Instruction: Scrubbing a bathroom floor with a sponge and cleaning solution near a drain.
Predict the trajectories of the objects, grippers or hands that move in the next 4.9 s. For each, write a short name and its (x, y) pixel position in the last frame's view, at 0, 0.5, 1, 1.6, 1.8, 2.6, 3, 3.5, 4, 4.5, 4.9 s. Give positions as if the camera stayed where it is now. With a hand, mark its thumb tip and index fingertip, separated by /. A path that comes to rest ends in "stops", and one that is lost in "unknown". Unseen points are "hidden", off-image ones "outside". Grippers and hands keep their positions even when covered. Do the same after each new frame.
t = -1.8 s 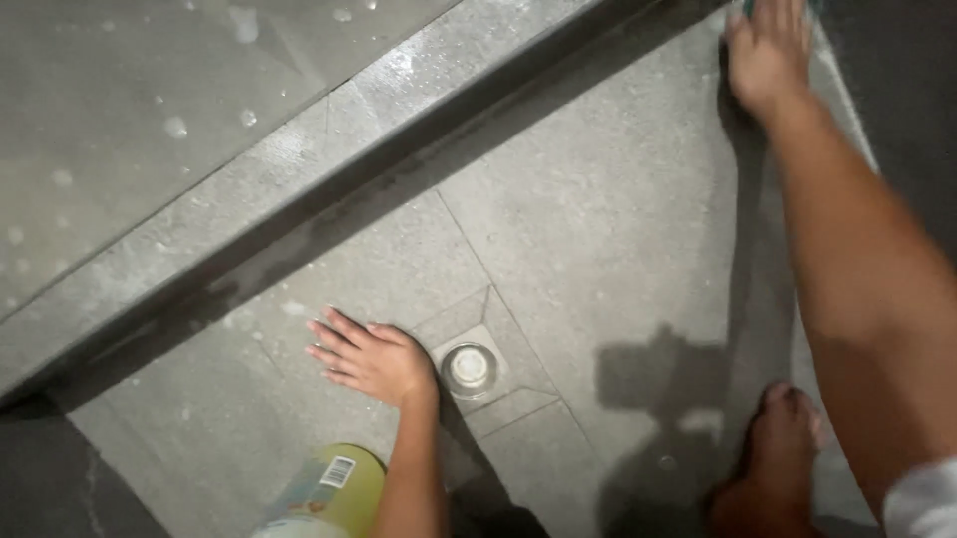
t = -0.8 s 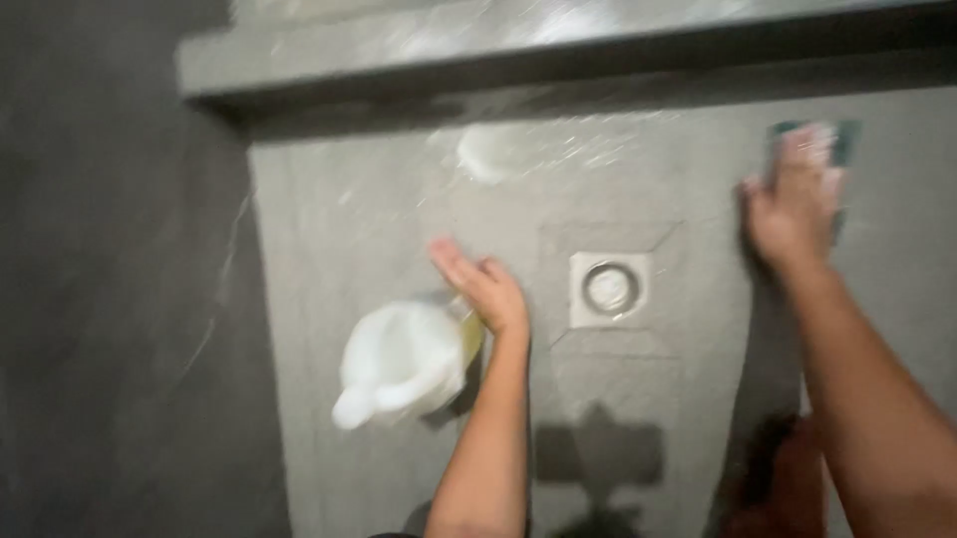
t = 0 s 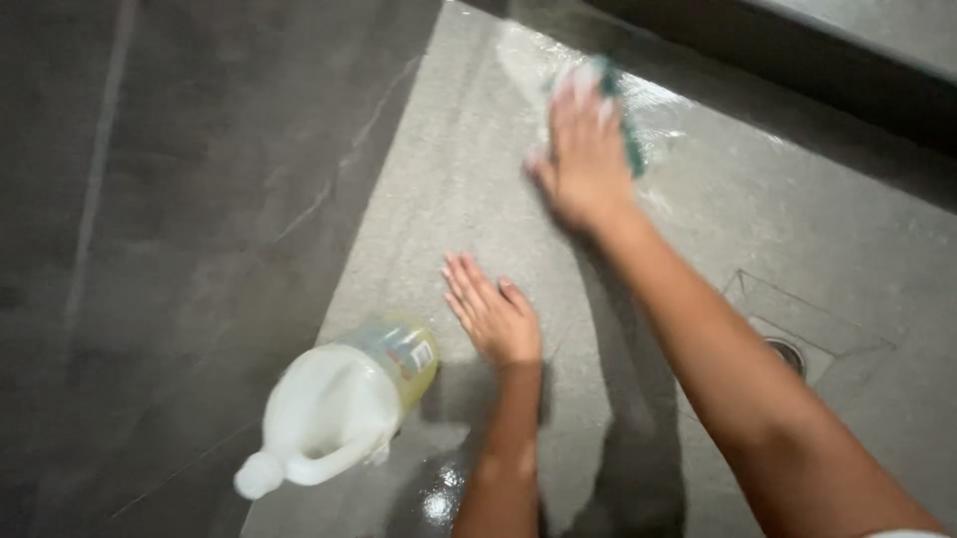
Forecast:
green scouring pad: (601, 114) (576, 38) (514, 148) (597, 346) (582, 391) (629, 325) (764, 232) (672, 485) (816, 449) outside (838, 461)
left hand: (500, 283)/(457, 258) (504, 280)/(460, 254) (514, 289)/(472, 261) (514, 281)/(480, 246) (512, 279)/(479, 246) (513, 285)/(481, 248) (511, 284)/(479, 248) (510, 275)/(480, 239) (532, 284)/(505, 252) (799, 459)/(813, 410) (780, 454)/(793, 407)
right hand: (532, 164)/(573, 96) (521, 85)/(536, 20) (496, 209)/(485, 166) (578, 379)/(577, 342) (594, 384)/(593, 347) (599, 348)/(600, 314) (688, 260)/(705, 214) (635, 497)/(640, 460) (742, 433)/(808, 407) (790, 534)/(828, 508) (822, 442)/(877, 429)

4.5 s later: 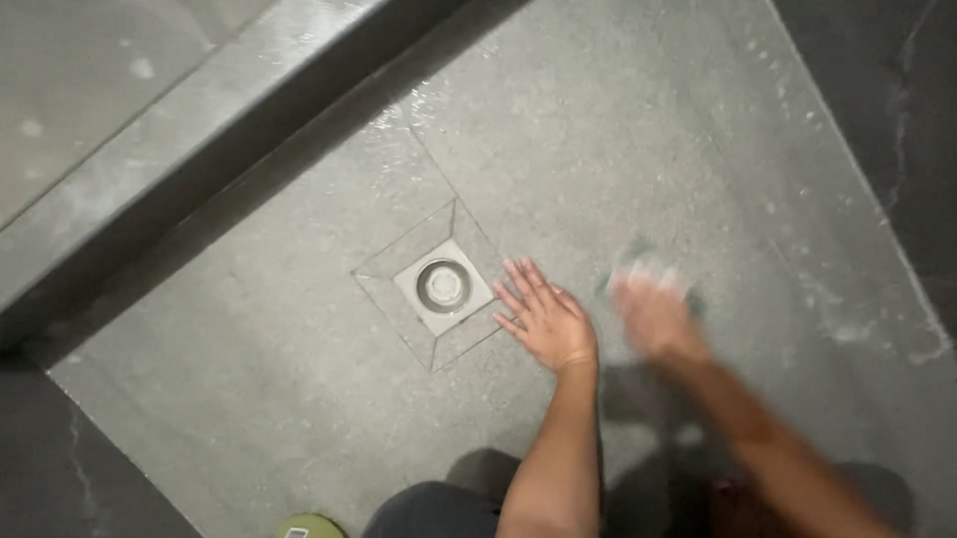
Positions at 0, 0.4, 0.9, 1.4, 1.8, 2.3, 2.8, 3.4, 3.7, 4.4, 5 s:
green scouring pad: (649, 284) (593, 240) (740, 51) (785, 327) (691, 222) (700, 74) (732, 67) (480, 62) (680, 97) (516, 150) (467, 53)
right hand: (623, 309)/(618, 267) (564, 247)/(566, 208) (667, 60)/(691, 21) (686, 313)/(706, 289) (623, 255)/(637, 219) (598, 108)/(629, 65) (644, 94)/(676, 58) (406, 125)/(393, 88) (618, 119)/(630, 93) (475, 191)/(455, 162) (436, 96)/(420, 61)

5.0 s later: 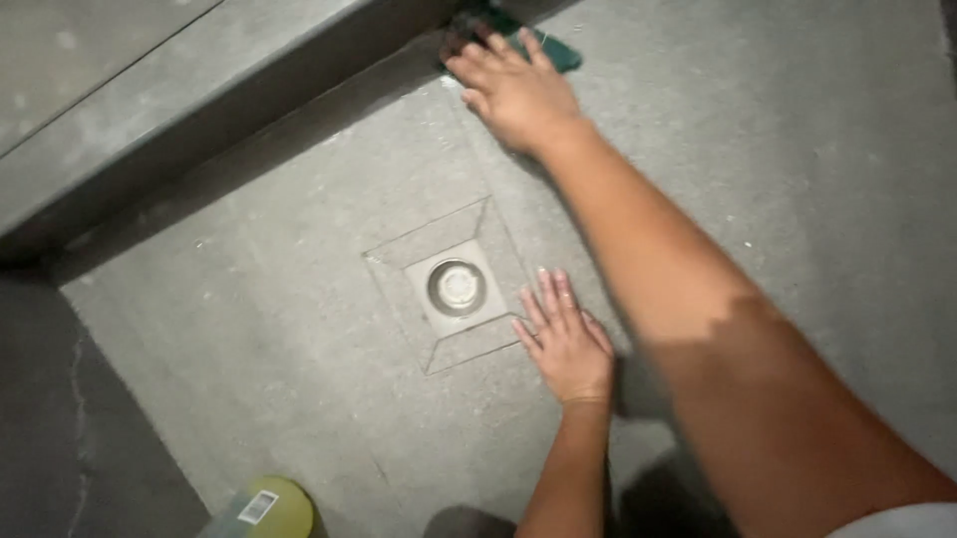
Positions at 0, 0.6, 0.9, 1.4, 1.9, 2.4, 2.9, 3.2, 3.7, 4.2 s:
green scouring pad: (511, 42) (909, 125) (916, 50) (929, 233) (807, 433) (647, 370) outside outside outside outside
white plastic jug of yellow cleaner: (263, 513) (263, 513) (263, 513) (263, 513) (263, 513) (263, 513) outside outside outside outside
left hand: (586, 311)/(559, 268) (580, 315)/(551, 273) (575, 319)/(548, 276) (569, 308)/(540, 264) (576, 317)/(550, 272) (394, 509)/(377, 475) outside outside/(271, 514) (585, 412)/(606, 384) outside
right hand: (487, 85)/(478, 41) (827, 74)/(890, 33) (849, 105)/(884, 55) (831, 251)/(874, 220) (795, 450)/(782, 401) (629, 419)/(619, 366) outside/(499, 516) (843, 486)/(872, 430) outside/(845, 490) outside

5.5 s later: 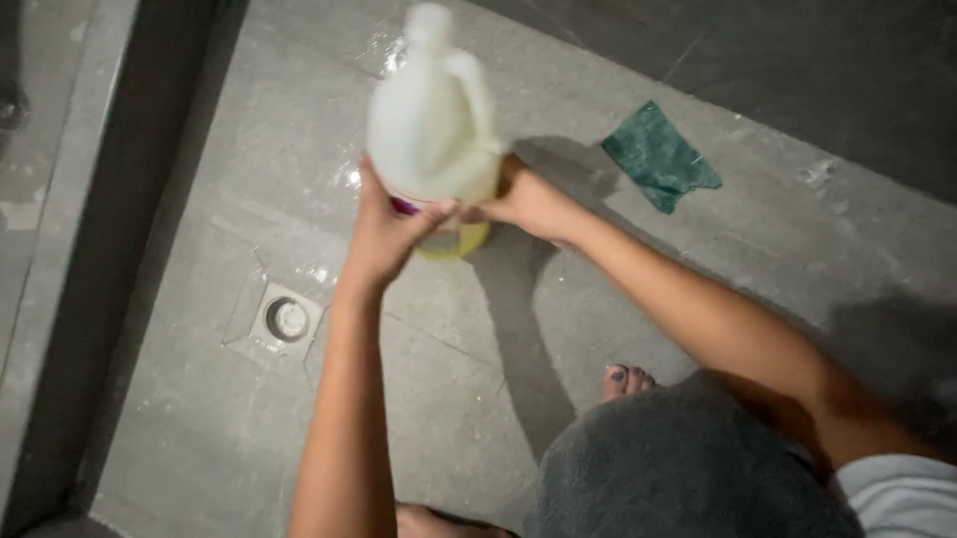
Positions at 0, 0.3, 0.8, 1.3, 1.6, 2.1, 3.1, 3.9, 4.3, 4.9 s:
green scouring pad: (659, 155) (659, 155) (834, 280) (832, 194) (911, 290) (909, 459) outside (846, 213) (788, 374) (897, 312)
left hand: (454, 210)/(395, 148) (438, 213)/(380, 146) (508, 240)/(490, 207) (556, 200)/(553, 153) (559, 207)/(554, 157) (562, 208)/(557, 156) (563, 199)/(560, 149) (562, 197)/(560, 146) (558, 194)/(563, 148) (553, 197)/(562, 147)
right hand: (465, 219)/(474, 156) (488, 187)/(503, 107) (729, 262)/(756, 221) (753, 226)/(745, 190) (857, 320)/(885, 287) (869, 466)/(888, 457) (900, 266)/(956, 261) (794, 194)/(850, 193) (720, 377)/(740, 352) (637, 302)/(650, 274)

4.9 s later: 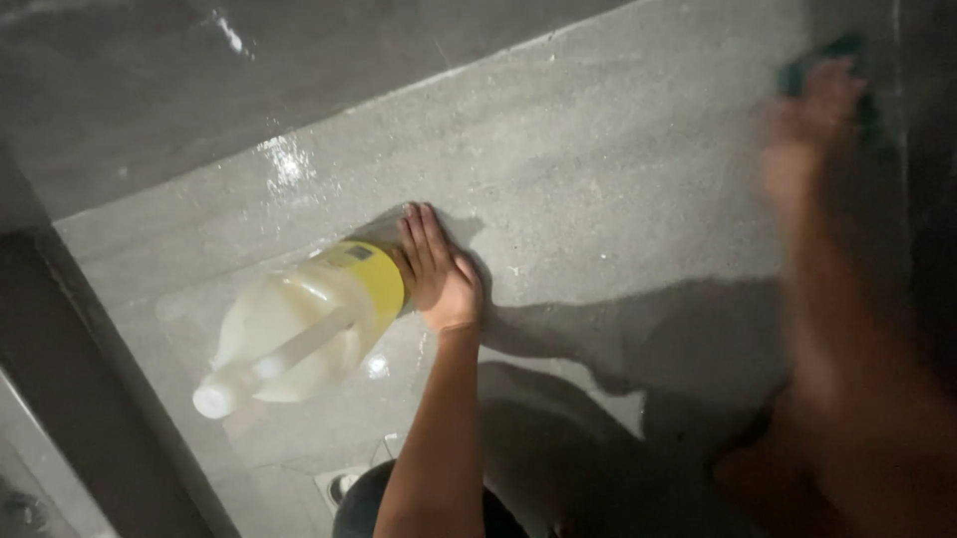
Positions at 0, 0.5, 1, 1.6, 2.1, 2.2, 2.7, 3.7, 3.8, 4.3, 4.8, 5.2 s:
green scouring pad: (834, 90) (781, 97) (819, 54) (841, 91) (672, 83) (611, 126) (521, 96) (516, 164) (496, 177) (423, 337) (519, 229) (511, 227)
left hand: (452, 251)/(420, 209) (448, 254)/(414, 212) (447, 253)/(412, 210) (442, 251)/(403, 212) (445, 256)/(401, 216) (446, 257)/(402, 216) (446, 261)/(405, 221) (510, 373)/(478, 351) (540, 368)/(516, 340) (498, 384)/(465, 370) (405, 394)/(367, 384) (469, 383)/(436, 375)
right hand: (604, 253)/(595, 218) (599, 193)/(613, 157) (711, 93)/(750, 55) (736, 163)/(745, 148) (609, 157)/(617, 109) (565, 181)/(573, 135) (520, 132)/(517, 103) (511, 177)/(509, 153) (484, 189)/(482, 160) (440, 333)/(416, 331) (519, 244)/(499, 231) (518, 242)/(496, 229)

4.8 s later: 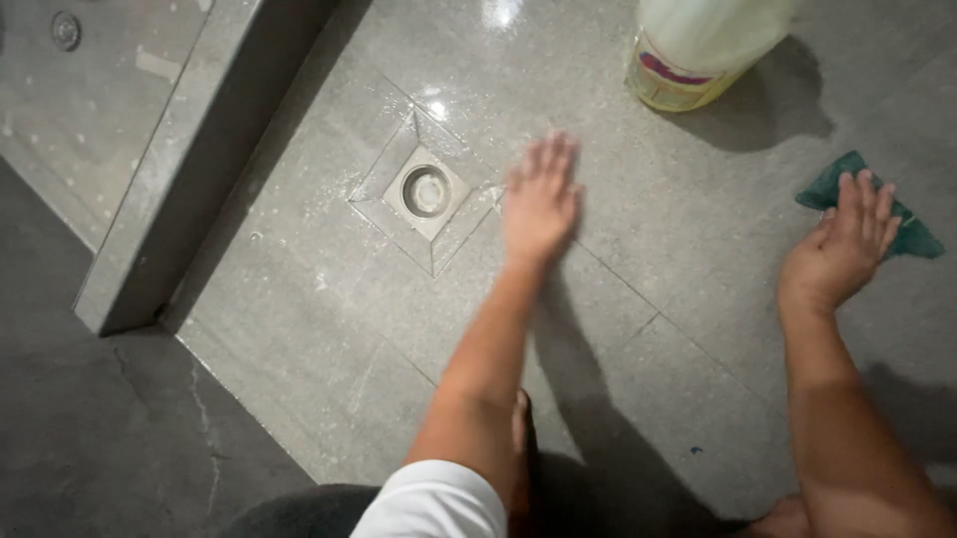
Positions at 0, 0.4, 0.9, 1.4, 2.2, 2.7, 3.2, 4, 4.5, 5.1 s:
green scouring pad: (867, 206) (863, 195) (859, 202) (869, 182) outside (645, 260) (614, 266) stops
white plastic jug of yellow cleaner: (706, 42) (706, 42) (706, 42) (706, 42) (706, 42) (706, 42) (705, 21) (899, 421) (870, 387) (880, 361)
left hand: (577, 191)/(569, 143) (627, 254)/(618, 211) (636, 343)/(665, 307) (460, 189)/(435, 155) outside (725, 42)/outside (600, 96)/(594, 66) (768, 338)/(886, 341) (703, 344)/(807, 315) (721, 310)/(812, 299)
right hand: (838, 220)/(843, 185) (838, 218)/(842, 182) (837, 222)/(843, 183) (854, 201)/(860, 166) (896, 361)/(921, 347) (630, 230)/(646, 190) (722, 52)/outside (876, 286)/(824, 329) (855, 265)/(812, 318) (906, 256)/(847, 296)

